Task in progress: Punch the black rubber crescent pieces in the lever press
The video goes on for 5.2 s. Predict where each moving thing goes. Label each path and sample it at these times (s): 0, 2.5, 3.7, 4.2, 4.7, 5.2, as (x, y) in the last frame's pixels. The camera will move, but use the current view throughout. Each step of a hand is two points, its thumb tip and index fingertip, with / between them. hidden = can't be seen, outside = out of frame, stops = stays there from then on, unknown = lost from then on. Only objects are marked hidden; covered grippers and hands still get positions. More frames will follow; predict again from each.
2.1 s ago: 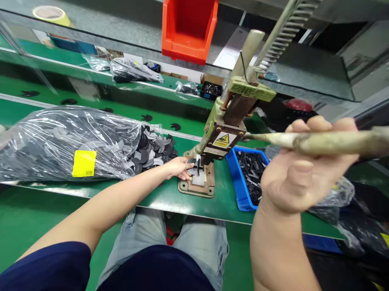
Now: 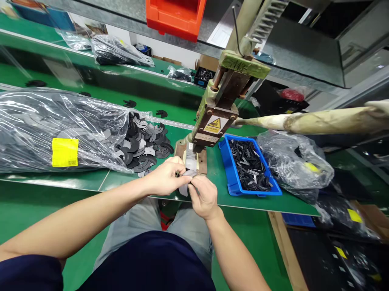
tape-wrapped press lever: (316, 123) (316, 123) (316, 123) (316, 123) (316, 123) (259, 155)
thin black plastic strip: hidden hidden (212, 185) (198, 192) (188, 156) (191, 156)
left hand: (192, 177)/(177, 181) (182, 193)/(177, 196) (198, 195)/(198, 188) (195, 197)/(199, 191) (184, 159)/(185, 159) (185, 157)/(191, 157)
right hand: (190, 188)/(186, 181) (246, 159)/(248, 156) (221, 187)/(217, 182) (205, 192)/(202, 189) (257, 164)/(261, 152) (265, 180)/(259, 184)

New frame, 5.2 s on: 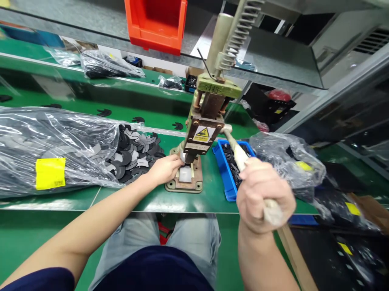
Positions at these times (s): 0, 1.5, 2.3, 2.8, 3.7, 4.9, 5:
tape-wrapped press lever: (244, 163) (232, 165) (232, 167) (232, 167) (232, 164) stops
black rubber crescent piece: hidden (161, 157) (177, 158) (181, 159) (184, 162) stops
left hand: (179, 165)/(184, 165) (157, 160)/(165, 154) (182, 157)/(176, 160) (188, 161)/(185, 161) (161, 171)/(161, 164) (177, 159)/(168, 158) (178, 160)/(171, 157)
right hand: (251, 189)/(248, 192) (226, 193)/(228, 196) stops

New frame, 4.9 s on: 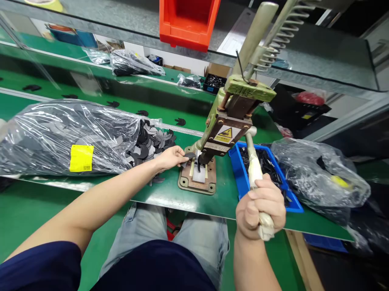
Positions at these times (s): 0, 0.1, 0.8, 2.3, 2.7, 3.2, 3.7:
tape-wrapped press lever: (255, 170) (255, 169) (255, 169) (343, 136) stops
black rubber crescent piece: (199, 163) (199, 163) (199, 163) (199, 186) (197, 184) (196, 179) (199, 179)
black rubber crescent piece: (189, 156) (189, 155) (192, 158) (187, 181) (186, 184) (189, 192) (192, 192)
left hand: (192, 159)/(184, 157) (193, 160)/(186, 156) (198, 162)/(189, 161) (197, 183)/(185, 184) (194, 180)/(184, 180) (196, 182)/(181, 187) (199, 182)/(185, 183)
right hand: (252, 204)/(250, 206) (252, 204)/(250, 206) (252, 202)/(252, 207) (193, 185)/(194, 185) (197, 189)/(196, 184) (195, 192)/(195, 189) (198, 193)/(197, 189)

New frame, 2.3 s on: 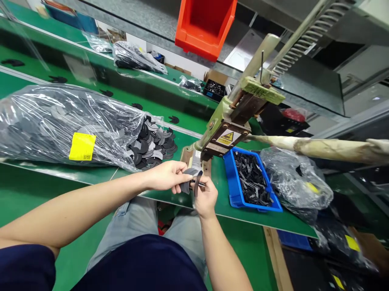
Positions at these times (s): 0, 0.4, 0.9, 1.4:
black rubber crescent piece: (188, 177) (186, 180) (188, 187) (191, 187)
right hand: (193, 181)/(193, 181) (195, 185)/(195, 181) (193, 187)/(193, 185) (196, 188)/(196, 185)

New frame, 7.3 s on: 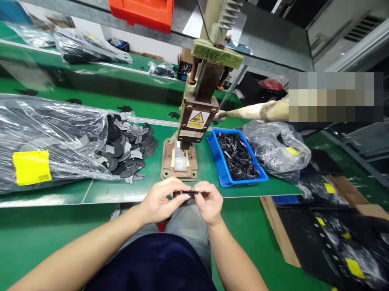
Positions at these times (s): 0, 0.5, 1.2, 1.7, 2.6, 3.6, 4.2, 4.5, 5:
tape-wrapped press lever: (283, 110) (283, 110) (283, 110) (268, 120) (227, 151) (228, 154) (229, 153) (228, 151) (227, 147)
thin black plastic strip: (190, 192) (187, 193) (175, 168) (181, 152) hidden hidden hidden hidden hidden
black rubber crescent piece: hidden hidden hidden hidden (151, 141) (172, 147) (176, 148) (178, 151) (180, 151)
left hand: (186, 197)/(190, 191) (181, 197)/(183, 189) (169, 170)/(173, 169) (175, 155)/(180, 155) (156, 147)/(150, 139) (176, 148)/(168, 147) (182, 150)/(175, 148) (184, 151)/(179, 147) (163, 146)/(164, 146)
right hand: (195, 193)/(196, 192) (192, 193)/(192, 192) (205, 176)/(205, 170) (312, 120)/(284, 126) (219, 180)/(225, 181) (220, 179)/(221, 176) (222, 178)/(224, 183) stops

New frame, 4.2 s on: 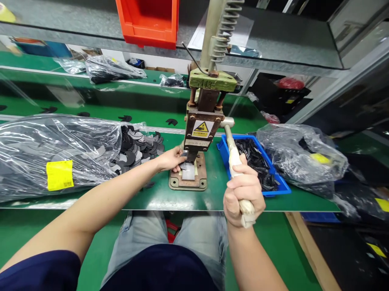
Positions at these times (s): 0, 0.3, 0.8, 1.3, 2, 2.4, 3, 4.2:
tape-wrapped press lever: (236, 163) (235, 162) (234, 157) (234, 157) (234, 156) (233, 158) (234, 158) (304, 113)
black rubber crescent piece: (184, 157) (185, 159) (187, 160) (187, 160) (187, 160) (187, 160) (187, 160) (189, 187)
black rubber crescent piece: hidden hidden hidden (167, 150) (169, 152) (177, 156) (179, 161) (175, 184)
left hand: (189, 159)/(183, 156) (191, 159)/(187, 155) (170, 155)/(171, 154) (163, 157)/(166, 150) (169, 156)/(170, 153) (182, 160)/(176, 160) (186, 161)/(178, 160) (180, 181)/(172, 186)
right hand: (228, 192)/(231, 198) (228, 190)/(231, 197) (227, 191)/(231, 195) (227, 190)/(232, 197) (228, 190)/(232, 195) (228, 190)/(232, 195) (228, 189)/(233, 196) (180, 188)/(182, 185)

